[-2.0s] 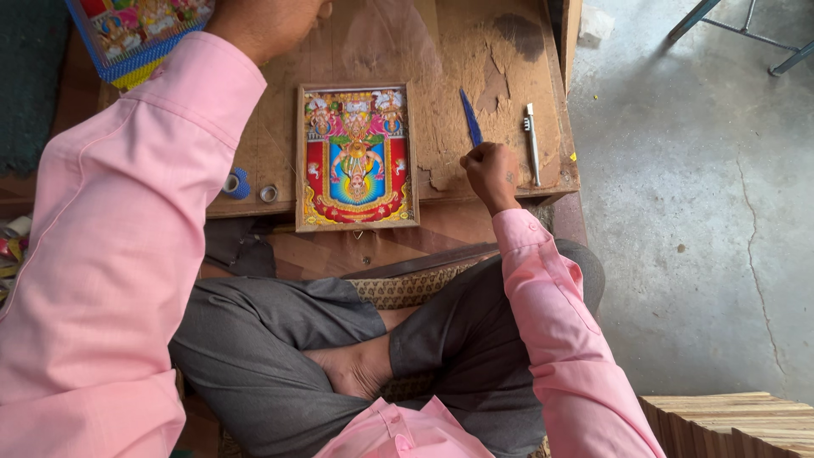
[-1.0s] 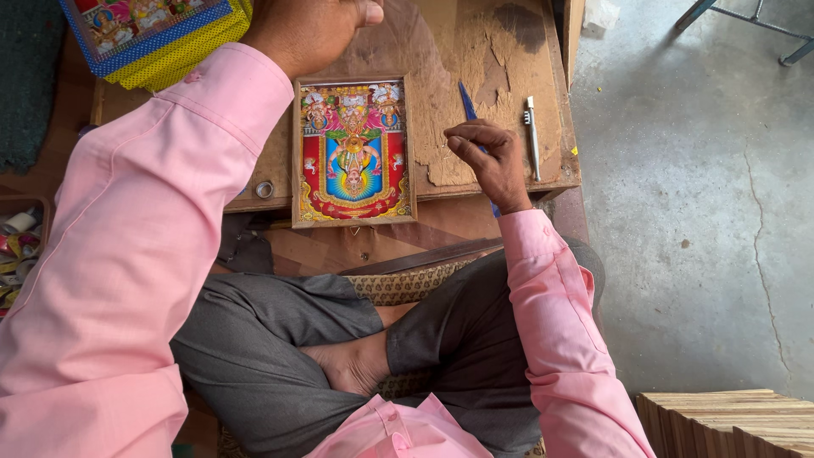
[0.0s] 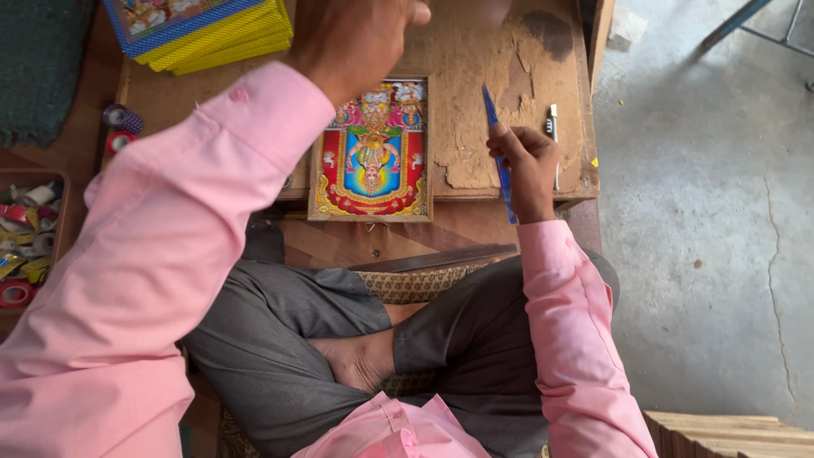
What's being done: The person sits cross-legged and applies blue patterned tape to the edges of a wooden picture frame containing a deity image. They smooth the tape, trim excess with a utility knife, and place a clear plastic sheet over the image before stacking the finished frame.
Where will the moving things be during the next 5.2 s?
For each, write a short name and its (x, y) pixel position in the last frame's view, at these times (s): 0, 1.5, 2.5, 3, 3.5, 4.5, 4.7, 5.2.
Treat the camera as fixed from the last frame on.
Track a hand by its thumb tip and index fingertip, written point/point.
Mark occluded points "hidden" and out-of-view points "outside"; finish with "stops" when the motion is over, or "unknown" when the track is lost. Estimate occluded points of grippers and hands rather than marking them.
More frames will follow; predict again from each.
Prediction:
right hand: (496, 127)/(488, 135) (403, 226)/(413, 195) (414, 219)/(415, 195) (416, 218)/(417, 195) (425, 210)/(423, 183) (472, 140)/(472, 142) (483, 132)/(485, 128) (513, 125)/(512, 119)

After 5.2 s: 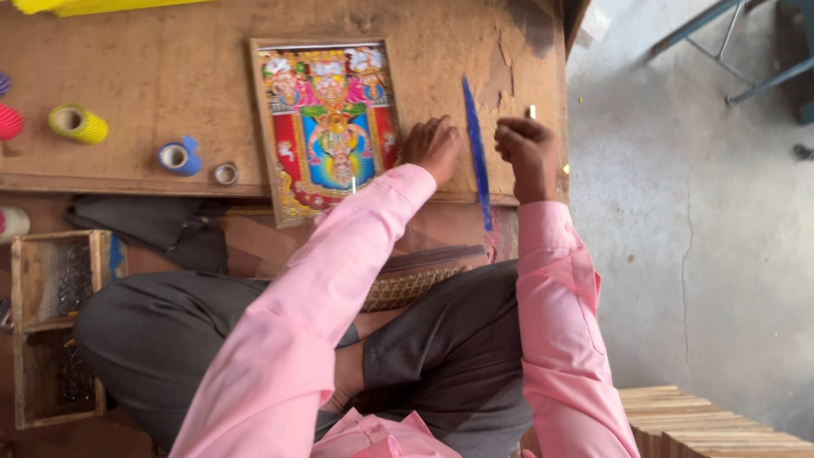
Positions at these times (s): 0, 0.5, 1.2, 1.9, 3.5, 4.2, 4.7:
wooden picture frame with deity image: (329, 127) (329, 127) (329, 127) (329, 127) (333, 125) (343, 132) (368, 115)
left hand: (450, 146)/(452, 143) (459, 146)/(465, 148) (489, 129)/(483, 129) (465, 149)/(463, 151) (245, 123)/(241, 116) (306, 135)/(269, 116) (338, 57)/(314, 41)
right hand: (501, 129)/(498, 121) (535, 113)/(531, 102) (522, 111)/(494, 115) (529, 104)/(500, 110) outside (407, 172)/(411, 158) (379, 205)/(373, 185)

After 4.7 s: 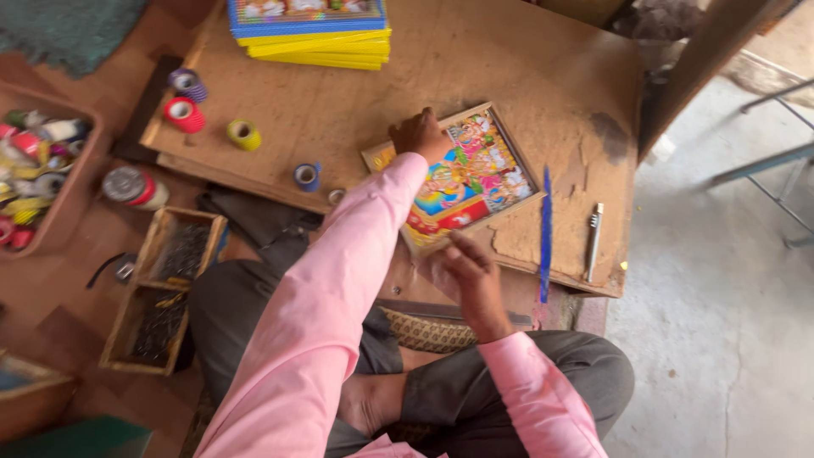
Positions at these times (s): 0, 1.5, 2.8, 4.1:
wooden picture frame with deity image: (454, 178) (415, 182) (424, 179) (424, 179)
blue polka-dot tape roll: (307, 176) hidden (296, 169) (392, 236)
left hand: (448, 129)/(432, 113) (371, 212)/(358, 196) (300, 182)/(295, 166) (381, 248)/(383, 236)
right hand: (453, 253)/(448, 235) (482, 251)/(493, 236) (370, 237)/(372, 219) (403, 243)/(405, 225)

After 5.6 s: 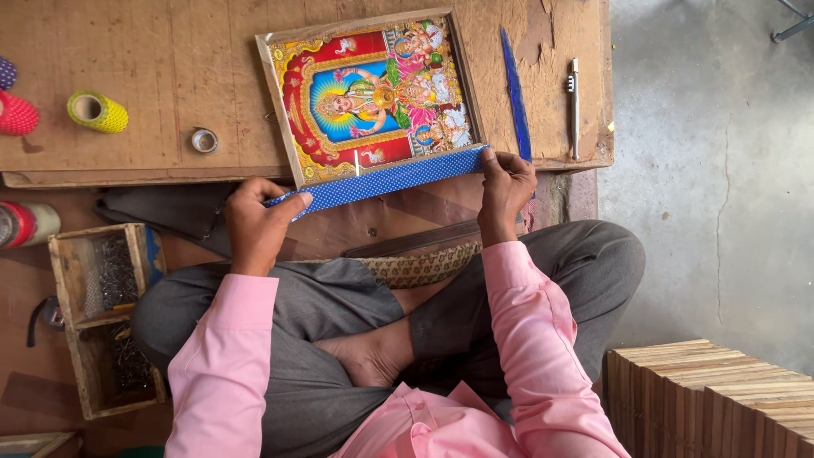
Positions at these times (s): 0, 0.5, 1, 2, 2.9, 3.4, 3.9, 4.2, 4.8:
blue polka-dot tape roll: (276, 204) (277, 202) (283, 207) (285, 201) (294, 204) (291, 207) hidden hidden hidden
left hand: (306, 196)/(290, 194) (304, 193)/(295, 182) (311, 201)/(296, 186) (305, 188)/(295, 183) (304, 181)/(304, 183) (304, 186)/(302, 185) (306, 190)/(286, 165) (317, 191)/(302, 165) (335, 187)/(310, 166)
right hand: (488, 148)/(491, 158) (488, 148)/(491, 158) (491, 146)/(492, 153) (487, 143)/(491, 151) (327, 232)/(323, 183) (412, 188)/(452, 142) (454, 149)/(475, 137) (450, 153)/(475, 138) (448, 157)/(469, 121)

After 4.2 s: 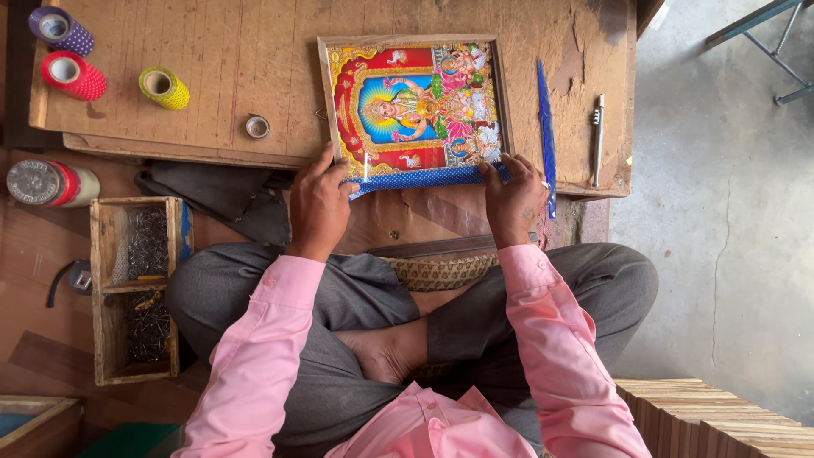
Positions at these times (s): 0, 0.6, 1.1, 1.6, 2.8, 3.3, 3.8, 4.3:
wooden picture frame with deity image: (415, 109) (415, 112) (416, 108) (417, 109) (419, 109) (418, 111) (434, 114) (470, 141)
blue polka-dot tape roll: hidden hidden hidden hidden (326, 194) (335, 197) (345, 201) (436, 255)
left hand: (355, 187)/(345, 161) (374, 184)/(354, 162) (379, 189)/(359, 159) (398, 189)/(368, 158) (426, 182)/(369, 149) (395, 187)/(368, 148) (362, 125)/(346, 121) (418, 192)/(407, 178)
right hand: (481, 167)/(506, 156) (479, 170)/(504, 139) (483, 175)/(503, 142) (495, 176)/(504, 143) (456, 181)/(504, 144) (491, 173)/(503, 141) (537, 149)/(559, 109) (502, 177)/(493, 162)

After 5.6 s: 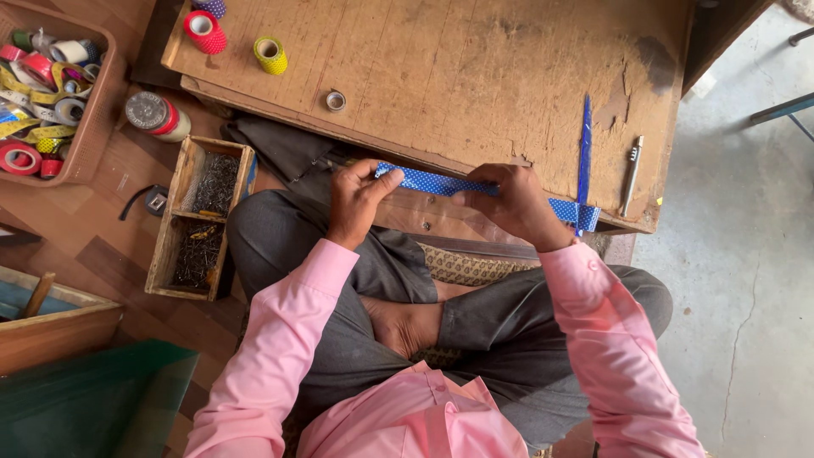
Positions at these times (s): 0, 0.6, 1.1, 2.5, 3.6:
left hand: (399, 170)/(400, 173) (394, 161)/(396, 169) (394, 162)/(396, 175) (394, 157)/(398, 171) (381, 163)/(371, 141)
right hand: (458, 200)/(468, 185) (459, 178)/(468, 184) (430, 190)/(438, 173) (457, 171)/(466, 179) (427, 193)/(430, 177)

